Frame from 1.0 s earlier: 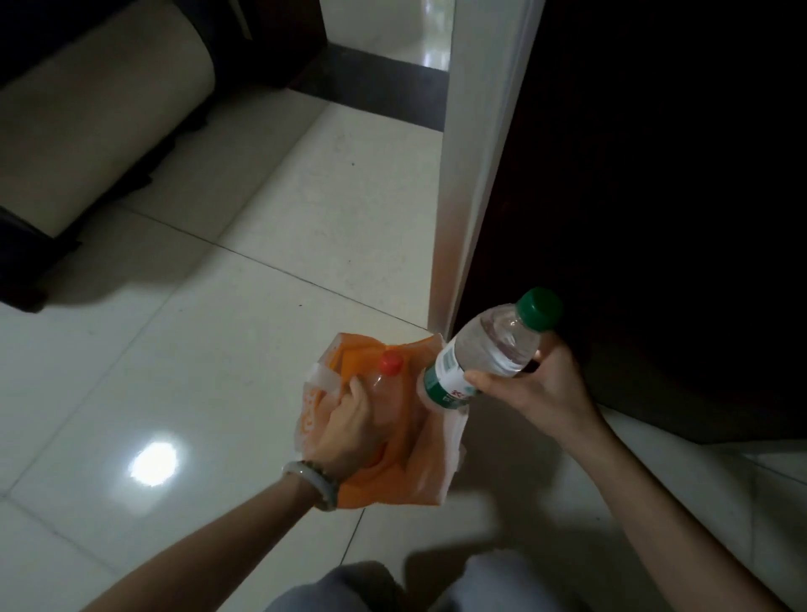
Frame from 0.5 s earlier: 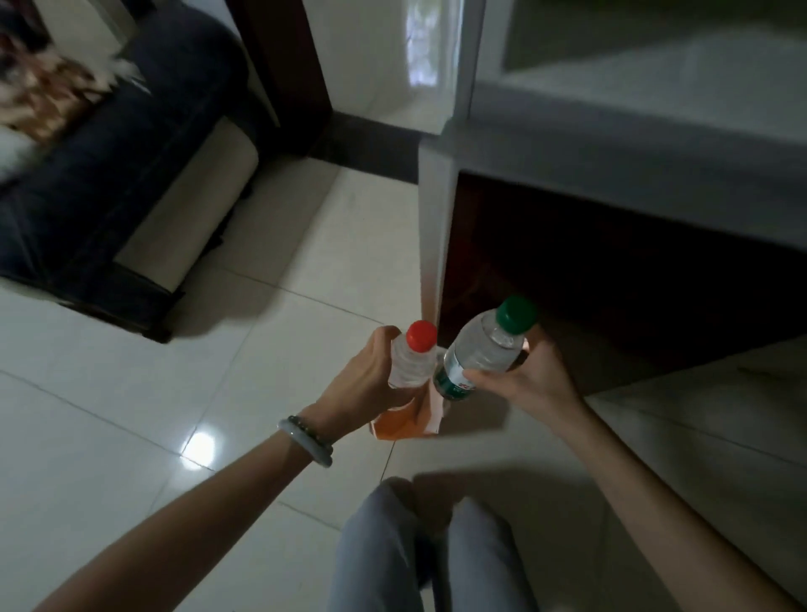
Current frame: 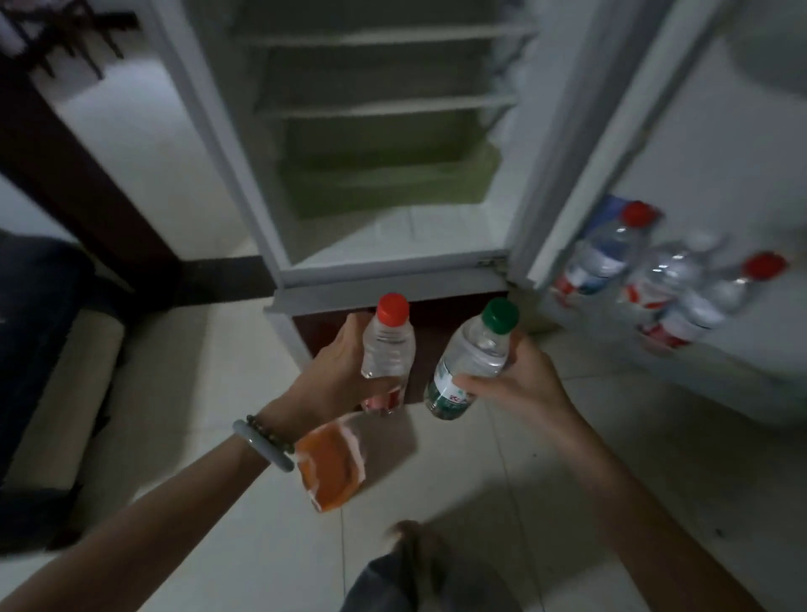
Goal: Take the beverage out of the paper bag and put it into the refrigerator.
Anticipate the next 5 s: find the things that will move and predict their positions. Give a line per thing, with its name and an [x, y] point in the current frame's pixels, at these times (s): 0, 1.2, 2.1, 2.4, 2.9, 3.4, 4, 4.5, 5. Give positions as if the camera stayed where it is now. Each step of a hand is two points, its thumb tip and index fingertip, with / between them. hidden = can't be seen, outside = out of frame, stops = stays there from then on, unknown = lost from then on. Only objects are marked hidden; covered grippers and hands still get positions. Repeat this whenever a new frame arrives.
green-capped water bottle: [470, 360] outside outside outside outside outside stops
red-capped water bottle: [387, 355] outside [794, 327] [799, 321] outside outside stops
left hand: [402, 379]/[377, 329] outside [789, 350]/[765, 312] [797, 347]/[782, 313] [801, 370]/[779, 298] [744, 421]/[764, 340] outside outside outside
right hand: [453, 382]/[474, 338] outside outside outside outside outside outside outside outside

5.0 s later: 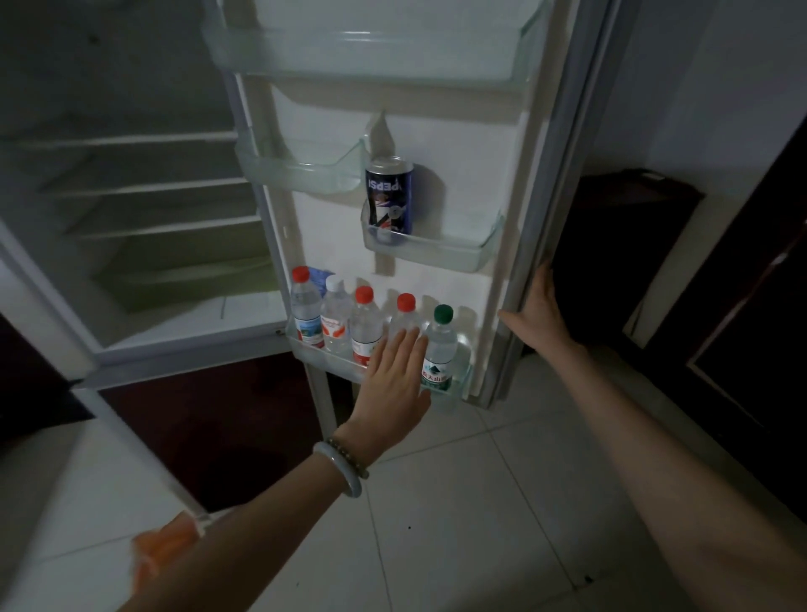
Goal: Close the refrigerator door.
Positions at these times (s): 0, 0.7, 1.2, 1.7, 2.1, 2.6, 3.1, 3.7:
upper refrigerator door: [391, 183] [391, 183] [391, 183] [238, 242] [131, 223] [97, 188] [108, 171] [100, 174]
left hand: [429, 387]/[421, 334] [403, 433]/[406, 371] [288, 504]/[285, 428] [130, 556]/[110, 474] [6, 515]/outside outside outside [6, 314]/outside
right hand: [495, 310]/[546, 261] [461, 380]/[509, 316] [358, 487]/[390, 406] [194, 534]/[185, 448] [84, 462]/[46, 388] [13, 392]/outside [24, 332]/[5, 280] [49, 309]/[29, 258]

